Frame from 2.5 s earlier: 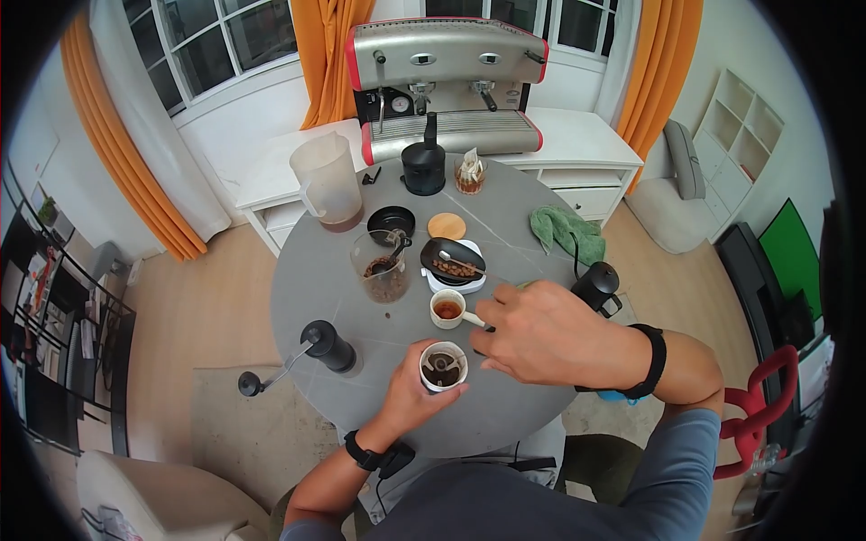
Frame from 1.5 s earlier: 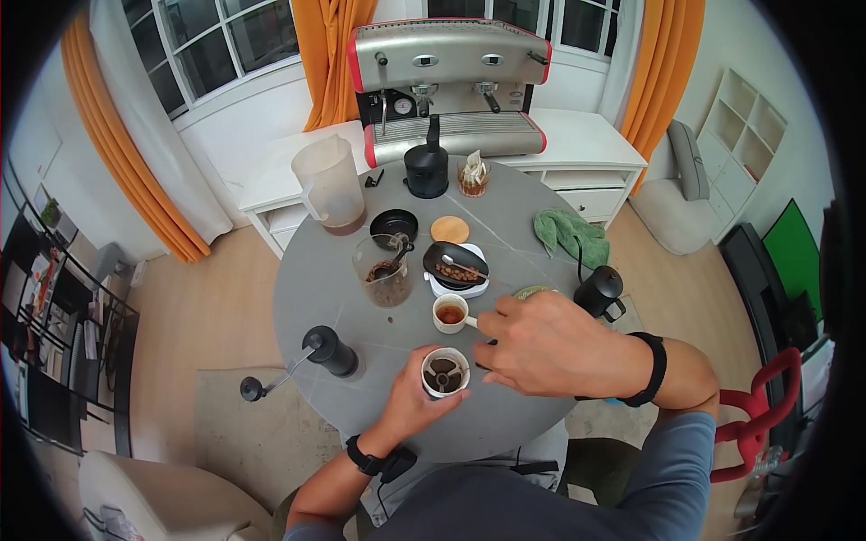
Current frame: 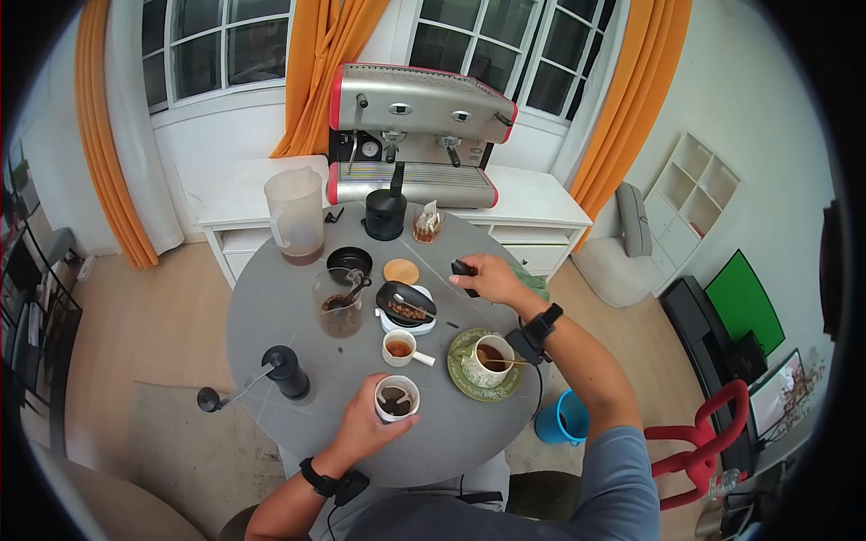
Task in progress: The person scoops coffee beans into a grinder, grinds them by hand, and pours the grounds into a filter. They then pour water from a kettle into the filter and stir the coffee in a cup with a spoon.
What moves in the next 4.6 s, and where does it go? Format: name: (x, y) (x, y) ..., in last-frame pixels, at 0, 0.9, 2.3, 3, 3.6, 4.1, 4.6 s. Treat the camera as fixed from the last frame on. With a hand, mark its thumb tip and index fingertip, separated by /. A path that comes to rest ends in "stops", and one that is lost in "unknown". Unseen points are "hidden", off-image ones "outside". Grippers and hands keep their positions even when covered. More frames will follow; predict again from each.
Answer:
black handheld milk frother: (464, 276) (449, 295) stops
white coffee filter dripper: (396, 398) (397, 397) (391, 398) (392, 375) (400, 328) stops
clear ribbed drinking glass: (395, 418) (396, 418) (380, 417) (384, 393) (387, 378) (381, 391) (376, 415)
left hand: (418, 420)/(392, 380) (417, 418)/(392, 379) (409, 425)/(374, 376) (402, 405)/(377, 367) (404, 398)/(376, 360) (400, 413)/(374, 373) (388, 437)/(371, 393)
right hand: (452, 280)/(460, 275) (440, 298)/(453, 280) (397, 424)/(385, 379) (393, 395)/(382, 339) (396, 343)/(400, 294) (438, 350)/(444, 312) (530, 395)/(523, 392)

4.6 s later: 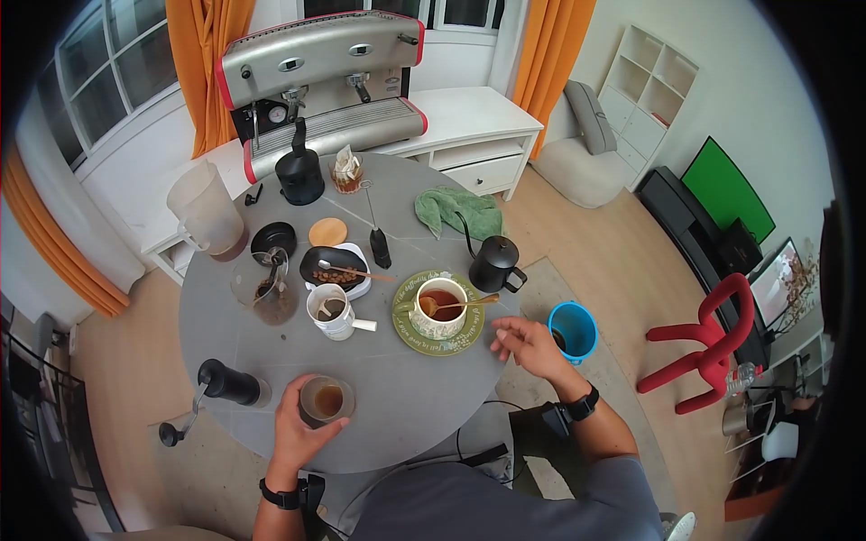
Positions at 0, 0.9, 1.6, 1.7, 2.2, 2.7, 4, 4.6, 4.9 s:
clear ribbed drinking glass: (326, 400) (327, 399) (328, 399) (329, 399) (332, 398) (361, 370) (400, 358) stops
green and white patterned cup: (440, 307) (438, 347) (423, 369) stops
green patterned saucer: (438, 316) (438, 354) (422, 373) stops
gold stirring spoon: (464, 303) (461, 343) (434, 369) (430, 364) (444, 370) (457, 358) stops
left hand: (346, 421)/(314, 379) (352, 417)/(315, 377) (353, 414)/(314, 375) (354, 414)/(316, 376) (357, 412)/(322, 376) (373, 389)/(348, 341) (388, 386)/(399, 328) (394, 380)/(401, 321) (402, 377)/(397, 321)
right hand: (497, 337)/(490, 333) (479, 357)/(469, 348) (459, 370)/(449, 348) (454, 362)/(446, 346) (457, 362)/(458, 359) (466, 362)/(462, 348) stops

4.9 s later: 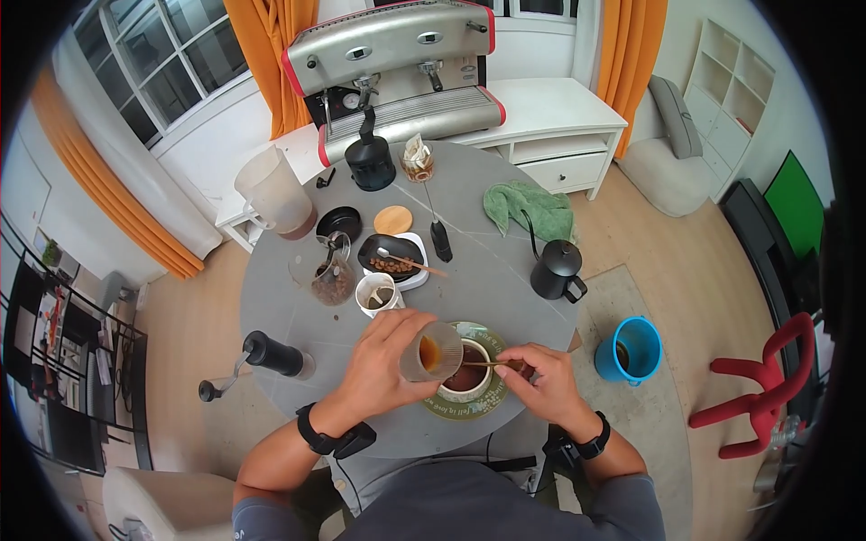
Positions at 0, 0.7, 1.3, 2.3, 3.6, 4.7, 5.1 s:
clear ribbed drinking glass: (432, 352) (340, 351) (341, 334) stops
left hand: (433, 376)/(434, 320) (365, 365)/(334, 331) (368, 350)/(335, 311) (414, 396)/(404, 367) (425, 389)/(422, 373) stops
right hand: (499, 370)/(502, 358) (495, 372)/(498, 360) (492, 368)/(491, 356) (490, 359)/(494, 361) (491, 349)/(495, 348) stops

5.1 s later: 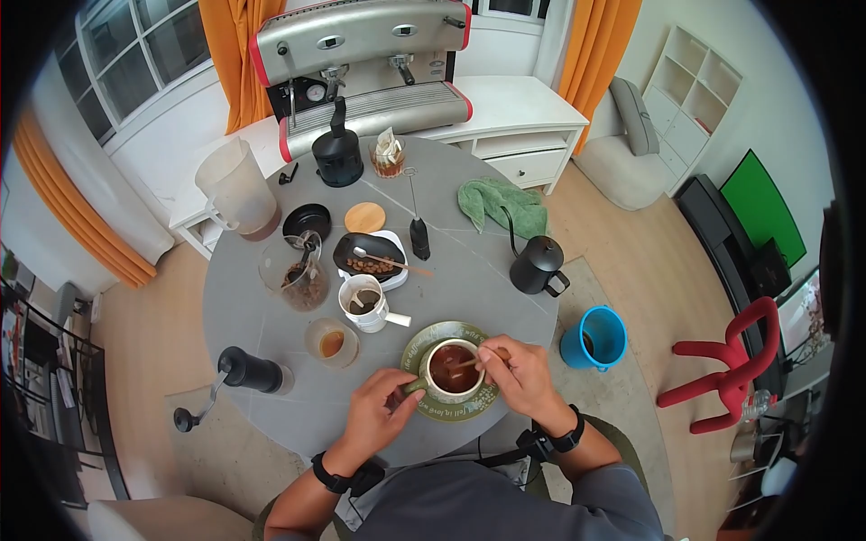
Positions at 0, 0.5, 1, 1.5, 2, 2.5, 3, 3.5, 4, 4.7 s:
white coffee filter dripper: (361, 298) (361, 298) (361, 298) (368, 294) (322, 331) stops
left hand: (421, 394)/(414, 378) (420, 396)/(415, 377) (368, 329)/(369, 264) (361, 321)/(375, 268) (324, 355)/(322, 302) (388, 377)/(364, 327) (422, 394)/(412, 381) (425, 391)/(420, 376) (423, 386)/(418, 374) (414, 383)/(417, 371)
right hand: (484, 352)/(482, 356) (496, 339)/(494, 341) (500, 340)/(500, 341) (490, 350)/(490, 347) (490, 343)/(490, 346) (483, 349)/(482, 349) (489, 346)/(487, 346) (497, 352)/(496, 345) (539, 339)/(517, 344) (533, 337)/(514, 342)

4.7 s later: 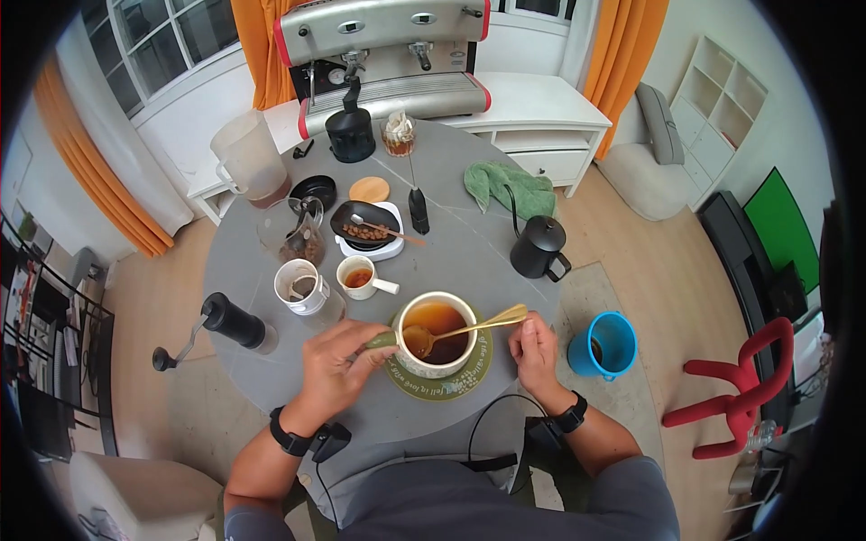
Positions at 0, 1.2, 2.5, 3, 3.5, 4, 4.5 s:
green and white patterned cup: (436, 334) (426, 338) (438, 343) (440, 342) (447, 335) (470, 277) (462, 272)
green patterned saucer: (440, 362) (440, 362) (440, 362) (439, 349) (443, 344) (466, 288) (457, 281)
gold stirring spoon: (467, 329) (457, 336) (460, 333) (460, 333) (468, 325) (494, 272) (489, 265)
left hand: (387, 347)/(391, 334) (381, 350)/(385, 339) (404, 363)/(398, 343) (342, 382)/(333, 391) (334, 391)/(326, 400) stops
right hand: (526, 319)/(507, 324) (520, 318)/(505, 324) (520, 317)/(502, 324) (490, 335)/(489, 339) (491, 340)/(487, 345) (510, 295)/(504, 302) (504, 293)/(498, 307)

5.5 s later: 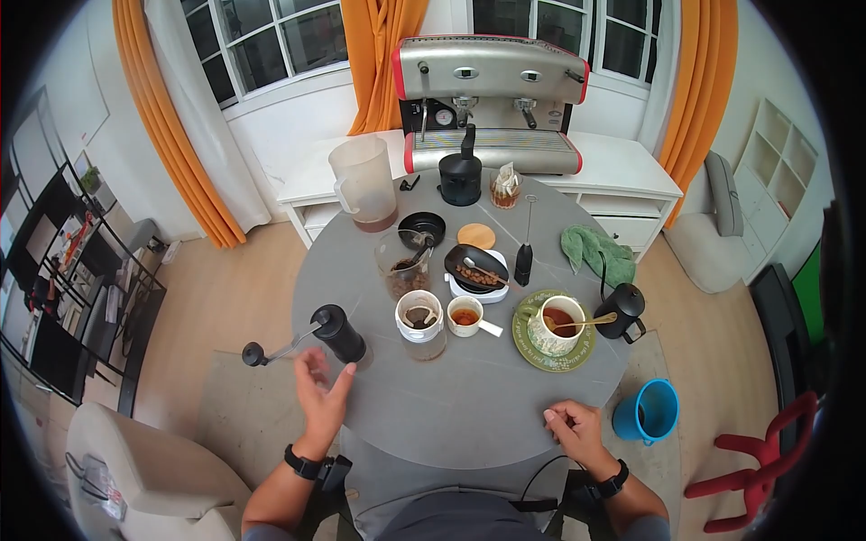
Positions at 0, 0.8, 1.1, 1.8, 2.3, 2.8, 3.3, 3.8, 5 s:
black hand coffee grinder body: (341, 335) (346, 334) (345, 335) (346, 336) (347, 336) (405, 386) (451, 388) stops
grinder lid with crank handle: (291, 342) (296, 341) (296, 341) (298, 342) (297, 342) (351, 386) (398, 385) (398, 384) (387, 376)
left hand: (351, 366)/(320, 352) (368, 349)/(352, 329) (369, 351)/(354, 330) (369, 351)/(354, 330) (371, 352)/(355, 331) (426, 406)/(417, 378) (469, 413)/(457, 393) (447, 437)/(422, 402) (452, 392)/(431, 345)

